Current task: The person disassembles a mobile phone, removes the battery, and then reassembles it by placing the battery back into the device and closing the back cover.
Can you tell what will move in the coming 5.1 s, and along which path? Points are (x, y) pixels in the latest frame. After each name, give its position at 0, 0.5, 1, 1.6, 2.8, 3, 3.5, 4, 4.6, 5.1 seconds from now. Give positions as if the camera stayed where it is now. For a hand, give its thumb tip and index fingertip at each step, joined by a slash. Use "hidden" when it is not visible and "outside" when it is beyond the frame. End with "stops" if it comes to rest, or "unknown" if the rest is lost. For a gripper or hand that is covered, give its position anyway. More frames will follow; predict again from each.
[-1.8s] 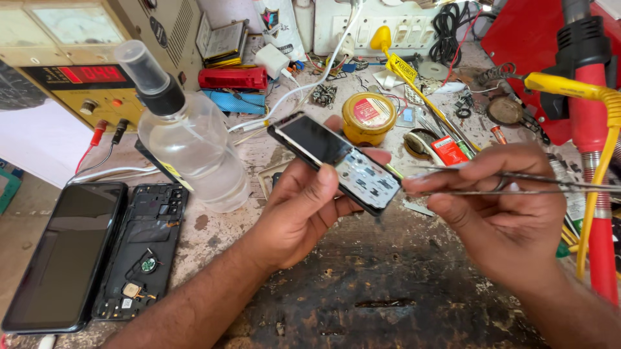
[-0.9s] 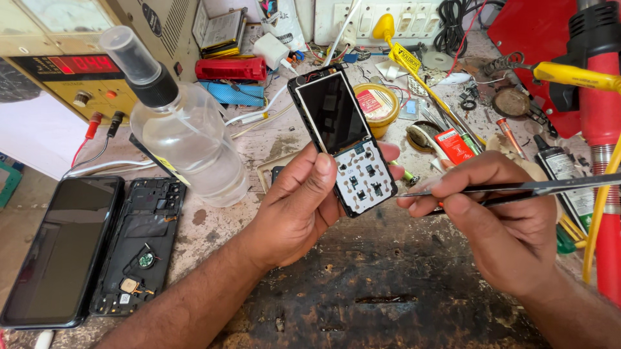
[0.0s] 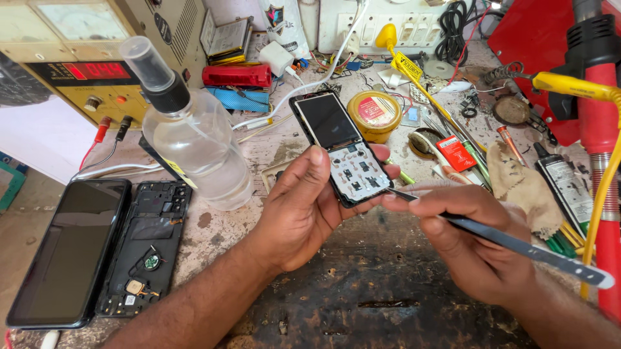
phone circuit board with screen and keypad: (342, 146) (339, 154) (360, 150) (377, 151) (338, 227) (333, 227) (324, 224) (327, 221) (333, 224) (328, 207)
black plastic phone back frame: (341, 148) (337, 156) (359, 152) (376, 154) (335, 238) (330, 238) (321, 238) (324, 234) (329, 236) (329, 209)
metal tweezers: (500, 238) (513, 220) (540, 163) (505, 139) (457, 205) (444, 226) (396, 267) (445, 221) (450, 176) (446, 175)
left hand: (314, 147)/(368, 143) (328, 166)/(361, 146) (345, 165)/(376, 145) (335, 168)/(361, 160) (362, 242)/(338, 190) (356, 243)/(333, 191) (344, 244)/(318, 197) (350, 235)/(320, 195) (352, 235)/(330, 191) (311, 170)/(330, 173)
right hand: (435, 219)/(425, 202) (451, 226)/(449, 209) (470, 175)/(480, 144) (449, 168)/(446, 149) (395, 208)/(425, 182) (383, 208)/(409, 197) (347, 219)/(360, 211) (385, 208)/(417, 190) (393, 191)/(413, 167) (394, 186)/(417, 160)

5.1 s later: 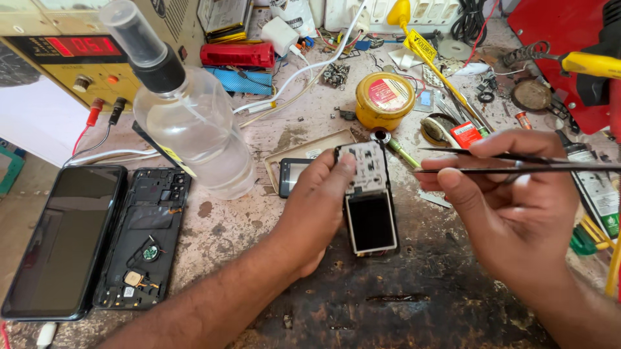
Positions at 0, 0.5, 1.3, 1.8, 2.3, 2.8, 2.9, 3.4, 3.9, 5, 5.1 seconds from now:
phone circuit board with screen and keypad: (367, 197) (350, 156) (399, 240) (368, 214) (364, 217) (370, 222) (375, 221) (381, 219) (365, 211) (336, 188) (329, 188)
black plastic phone back frame: (368, 199) (350, 158) (405, 246) (372, 218) (370, 221) (376, 227) (380, 226) (386, 224) (372, 213) (341, 194) (341, 194)
metal tweezers: (519, 165) (463, 157) (484, 154) (529, 171) (490, 225) (512, 139) (505, 132) (495, 135) (542, 175) (519, 232) (529, 230)
left hand: (350, 157)/(368, 160) (305, 135)/(325, 117) (416, 279)/(398, 202) (390, 234)/(364, 179) (387, 236)/(362, 178) (382, 242)/(365, 178) (386, 245)/(371, 178) (396, 241)/(384, 171) (411, 232)/(379, 182) (350, 169)/(366, 143) (337, 169)/(364, 144)
right hand: (451, 176)/(483, 147) (426, 184)/(419, 162) (440, 191)/(444, 166) (440, 182)/(481, 153) (418, 197)/(454, 184) (450, 170)/(464, 143) (458, 164)/(462, 140) (466, 160)/(464, 135) (450, 191)/(493, 157) (429, 224)/(464, 199) (442, 221)/(477, 196)

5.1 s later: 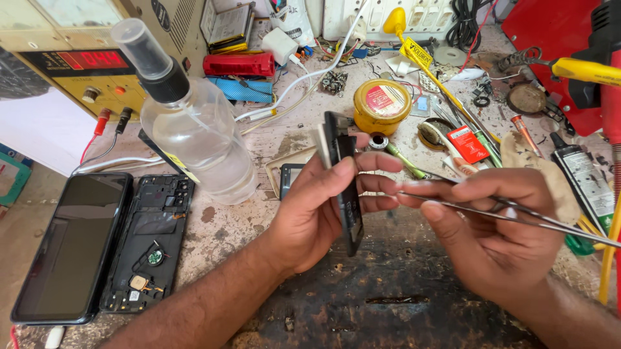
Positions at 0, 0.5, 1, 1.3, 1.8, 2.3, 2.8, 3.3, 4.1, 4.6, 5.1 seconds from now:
phone circuit board with screen and keypad: (336, 179) (364, 183) (359, 199) (333, 185) (326, 190) (321, 190) (331, 194) (354, 195) (410, 207) (408, 212) (405, 210)
black plastic phone back frame: (346, 184) (382, 201) (374, 196) (344, 183) (338, 187) (331, 186) (344, 192) (365, 195) (431, 204) (423, 211) (428, 209)
metal tweezers: (509, 211) (574, 171) (544, 169) (485, 171) (463, 230) (434, 257) (450, 188) (412, 175) (417, 212) (422, 247) (422, 247)
left hand: (343, 162)/(366, 140) (371, 188)/(411, 157) (401, 200)/(368, 162) (362, 174)/(334, 148) (355, 175)/(331, 160) (354, 177)/(326, 162) (358, 185)/(341, 156) (366, 176)/(357, 151) (425, 252)/(416, 166) (413, 247)/(407, 186) (409, 243)/(403, 184)
right hand: (436, 207)/(465, 184) (488, 184)/(468, 185) (514, 178)/(459, 184) (430, 189)/(428, 160) (383, 223)/(411, 204) (366, 221)/(390, 210) (381, 214)/(394, 196) (411, 224)/(410, 164) (444, 224)/(438, 160) (436, 230)/(437, 159) (439, 226)/(449, 150)

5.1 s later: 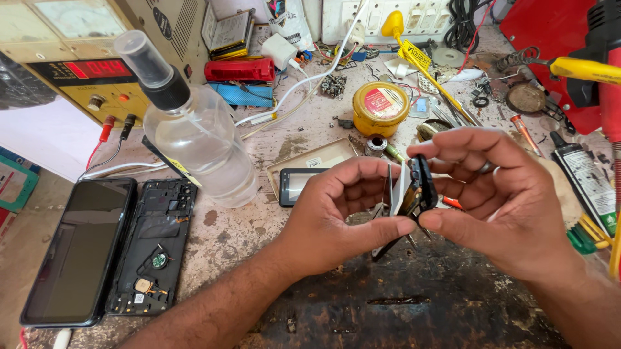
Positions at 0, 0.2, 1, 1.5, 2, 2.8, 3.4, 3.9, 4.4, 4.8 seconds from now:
phone circuit board with screen and keypad: (398, 202) (397, 200) (388, 197) (377, 183) (342, 156) (344, 176) (329, 181) (327, 181) (333, 183) (335, 181)
black plastic phone back frame: (419, 200) (420, 198) (419, 205) (417, 196) (442, 195) (498, 191) (416, 265) (410, 275) (414, 281) (398, 284)
black sheet with white label: hidden hidden (410, 198) (393, 185) (358, 157) (353, 174) (330, 181) (323, 185) (333, 186) (336, 184)
left hand: (401, 232)/(396, 177) (403, 232)/(395, 173) (396, 226)/(389, 150) (377, 191)/(378, 129) (331, 147)/(330, 89) (320, 152)/(338, 105) (291, 143)/(327, 105) (288, 144)/(324, 107) (297, 144)/(335, 108) (294, 141)/(334, 109)
right hand: (430, 215)/(439, 143) (431, 220)/(436, 161) (434, 219)/(431, 162) (448, 194)/(454, 143) (491, 184)/(496, 127) (548, 135)/(481, 115) (421, 306)/(393, 255) (387, 313)/(360, 269) (391, 319)/(364, 276) (381, 326)/(352, 282)

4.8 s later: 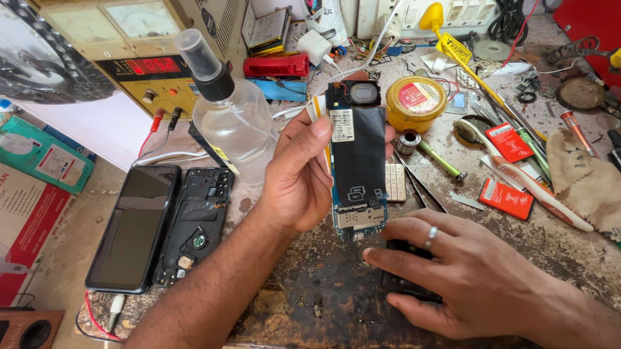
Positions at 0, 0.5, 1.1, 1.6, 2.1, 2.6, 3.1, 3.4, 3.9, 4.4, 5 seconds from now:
phone circuit board with screen and keypad: (357, 160) (388, 197) (418, 205) (434, 210) (432, 213) (394, 179) (409, 198) (387, 172) (381, 167) (414, 199) (376, 201)
black plastic phone back frame: (417, 271) (434, 280) (434, 280) (434, 280) (434, 280) (434, 280) (434, 280) (423, 274) (465, 219) (437, 199) (414, 200)
black sheet with white label: (357, 155) (400, 212) (437, 219) (457, 233) (455, 238) (454, 225) (482, 184) (463, 191) (463, 191) hidden hidden
left hand: (321, 120)/(360, 93) (388, 189)/(399, 126) (421, 216)/(430, 148) (437, 231)/(449, 153) (432, 226)/(450, 165) (373, 157)/(382, 106) (384, 180)/(410, 116) (370, 161)/(379, 94) (373, 156)/(374, 92) (427, 211)/(421, 146) (389, 219)/(381, 147)
right hand: (396, 302)/(370, 258) (438, 213)/(444, 179) (438, 224)/(447, 199) (446, 221)/(450, 201) (446, 223)/(450, 208) (465, 239)/(480, 231) (461, 186)/(465, 158) (423, 311)/(412, 246) (477, 264)/(465, 190) (449, 223)/(447, 143) (406, 225)/(399, 150)

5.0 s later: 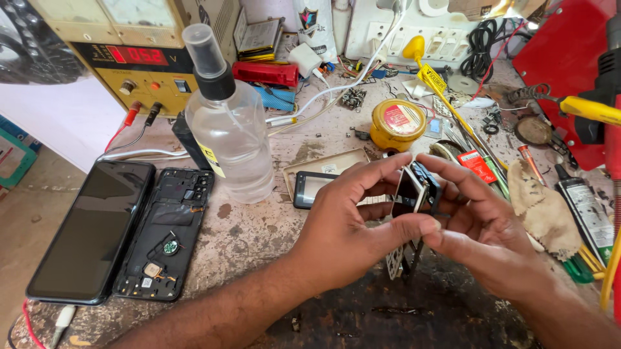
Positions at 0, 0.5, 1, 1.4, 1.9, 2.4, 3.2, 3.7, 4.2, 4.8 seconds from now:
phone circuit board with screen and keypad: (408, 208) (407, 210) (392, 207) (395, 200) (413, 177) (411, 166) (401, 173) (399, 177) (405, 174) (411, 181)
black plastic phone back frame: (423, 211) (422, 213) (407, 210) (403, 201) (414, 179) (412, 168) (401, 175) (400, 179) (405, 176) (411, 183)
left hand: (424, 226)/(411, 158) (424, 232)/(413, 156) (419, 207)/(378, 144) (402, 191)/(368, 134) (408, 207)/(404, 160) (403, 193)/(403, 156) (402, 203)/(388, 163) (401, 206)/(387, 166) (403, 199)/(395, 162) (406, 209)/(399, 164)
right hand: (431, 233)/(420, 162) (425, 234)/(419, 163) (408, 239)/(407, 181) (404, 241)/(398, 174) (431, 200)/(414, 154) (437, 198)/(412, 158) (418, 205)/(398, 190) (418, 212)/(402, 197) (422, 212)/(404, 200) (429, 200)/(416, 207)

